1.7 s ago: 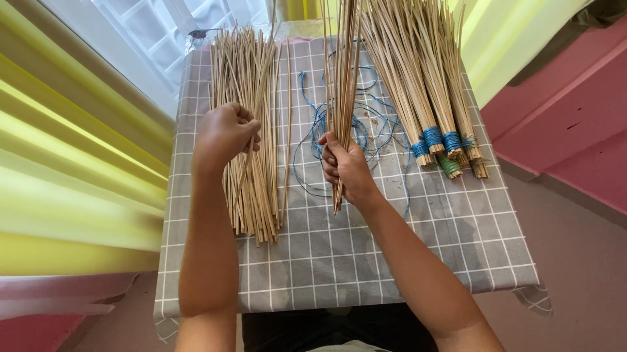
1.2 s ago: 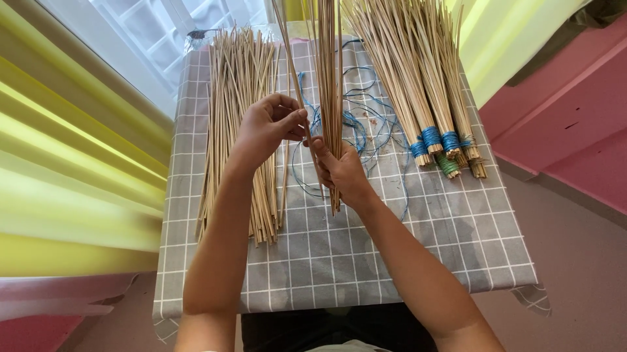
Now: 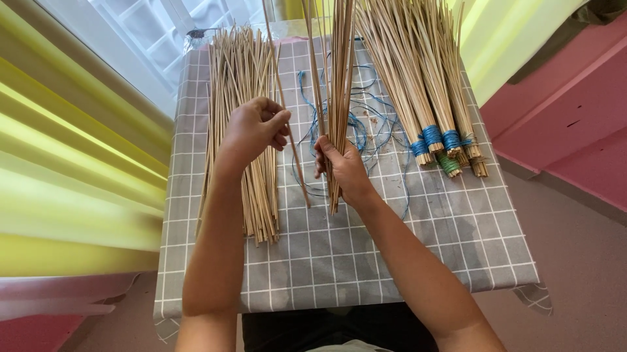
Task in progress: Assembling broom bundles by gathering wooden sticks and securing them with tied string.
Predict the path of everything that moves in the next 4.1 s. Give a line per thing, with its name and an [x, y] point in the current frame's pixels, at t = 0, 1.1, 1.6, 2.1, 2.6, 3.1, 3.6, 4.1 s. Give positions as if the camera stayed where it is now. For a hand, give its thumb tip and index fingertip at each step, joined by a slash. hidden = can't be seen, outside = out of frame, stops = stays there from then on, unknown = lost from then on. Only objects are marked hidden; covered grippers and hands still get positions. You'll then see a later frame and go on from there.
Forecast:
bundle of wooden sticks: [340, 93] [337, 92] [345, 92] [350, 92] [372, 94] [375, 93] [370, 92] [376, 92]
few thin wooden sticks: hidden hidden [262, 121] [301, 115] [317, 117] [326, 122] [316, 121] [329, 124]
left hand: [287, 115]/[284, 115] [265, 145]/[257, 146] [266, 124]/[259, 123] [302, 126]/[302, 121] [315, 133]/[316, 128] [323, 140]/[324, 133] [316, 135]/[317, 131] [328, 144]/[326, 140]
right hand: [321, 135]/[315, 145] [324, 132]/[314, 146] [328, 132]/[321, 143] [333, 128]/[319, 137] [341, 125]/[334, 129] [345, 122]/[334, 127] [339, 127]/[334, 130] [346, 121]/[334, 126]

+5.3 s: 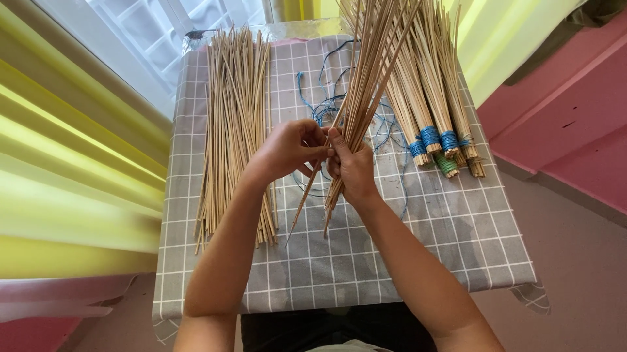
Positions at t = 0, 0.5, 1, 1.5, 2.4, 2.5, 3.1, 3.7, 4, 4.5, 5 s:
bundle of wooden sticks: [364, 93] [359, 93] [344, 93] [327, 97] [338, 96] [339, 96] [337, 96] [341, 95] [342, 95] [343, 95] [333, 96]
thin wooden stick: hidden hidden hidden hidden hidden hidden [294, 104] [310, 97] [311, 97] [311, 97] hidden
left hand: [331, 149]/[327, 143] [267, 150]/[262, 152] [279, 143]/[268, 158] [313, 120]/[311, 124] [254, 148]/[249, 152] [253, 147]/[249, 151] [298, 117]/[297, 118] [252, 147]/[246, 151] [258, 147]/[243, 147] [253, 142]/[241, 143] [301, 116]/[295, 116]
right hand: [331, 127]/[326, 134] [331, 128]/[324, 137] [325, 133]/[315, 140] [309, 139]/[308, 157] [319, 132]/[316, 153] [320, 132]/[317, 152] [318, 133]/[312, 151] [324, 132]/[318, 149] [325, 132]/[321, 147] [325, 133]/[321, 148] [316, 136]/[310, 153]

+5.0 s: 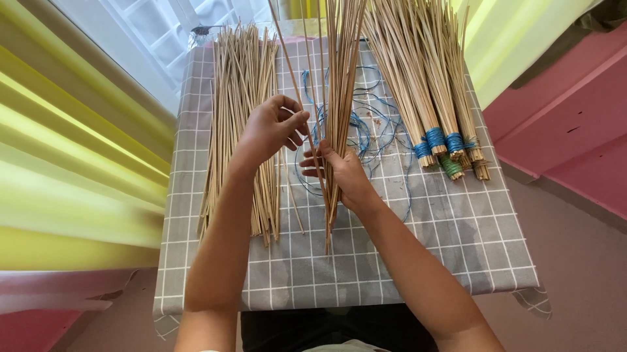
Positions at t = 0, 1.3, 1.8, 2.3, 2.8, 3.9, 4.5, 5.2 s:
bundle of wooden sticks: [340, 96] [335, 96] [329, 96] [338, 95] [286, 100] [276, 99] [261, 96] [277, 78]
left hand: [308, 115]/[301, 115] [307, 114]/[305, 114] [295, 123]/[294, 131] [270, 146]/[262, 147] [311, 89]/[322, 86] [326, 144]/[323, 161] [311, 144]/[316, 175] [317, 125]/[317, 164]
right hand: [322, 136]/[315, 153] [315, 140]/[313, 151] [315, 141]/[314, 153] [319, 139]/[314, 149] [296, 172]/[293, 184] [333, 140]/[300, 151] [288, 211]/[285, 205] [283, 198]/[285, 181]

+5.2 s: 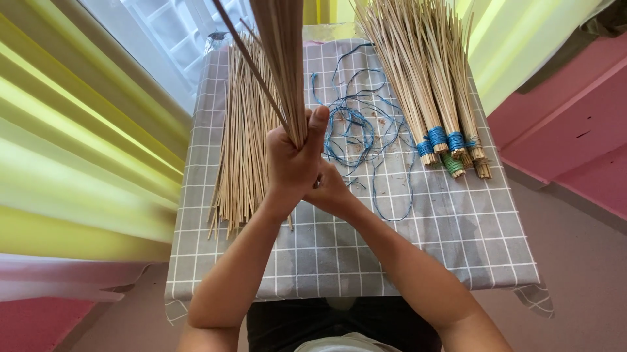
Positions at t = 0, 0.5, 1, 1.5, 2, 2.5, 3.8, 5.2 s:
bundle of wooden sticks: [287, 73] [310, 79] [315, 80] [304, 80] [297, 80] [188, 80] [234, 153] [232, 174]
left hand: [322, 112]/[322, 149] [342, 132]/[330, 151] [334, 141]/[329, 158] [334, 148]/[328, 166] [333, 146]/[320, 175] [266, 101]/[267, 141] [315, 162]/[326, 135] [316, 162]/[308, 167]
right hand: [290, 188]/[293, 172] [287, 187]/[290, 175] [286, 188]/[289, 182] [283, 192]/[288, 192] [284, 189]/[290, 193] [293, 174]/[301, 179] [332, 150]/[342, 163] [322, 151]/[335, 155]

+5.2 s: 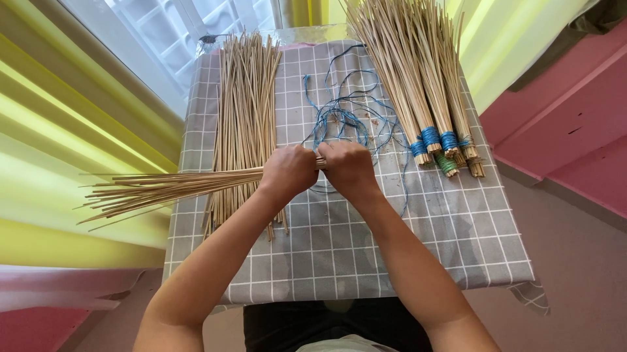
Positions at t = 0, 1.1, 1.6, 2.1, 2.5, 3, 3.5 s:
bundle of wooden sticks: [225, 180] [208, 165] [211, 180] [208, 175] [204, 165] [219, 175] [230, 165]
blue string: [342, 124] [342, 124] [342, 124] [342, 124] [336, 132] [328, 134] [329, 138]
left hand: [310, 165]/[303, 171] [309, 168]/[316, 137] [310, 177]/[305, 170] [302, 158]/[297, 159] [294, 139]/[295, 141] [301, 139]/[300, 136] [310, 134]/[307, 143]
right hand: [317, 154]/[329, 159] [326, 161]/[333, 160] [324, 161]/[332, 160] [348, 126]/[346, 106] [363, 114]/[357, 120] [328, 131]/[331, 132] [338, 129]/[337, 131]

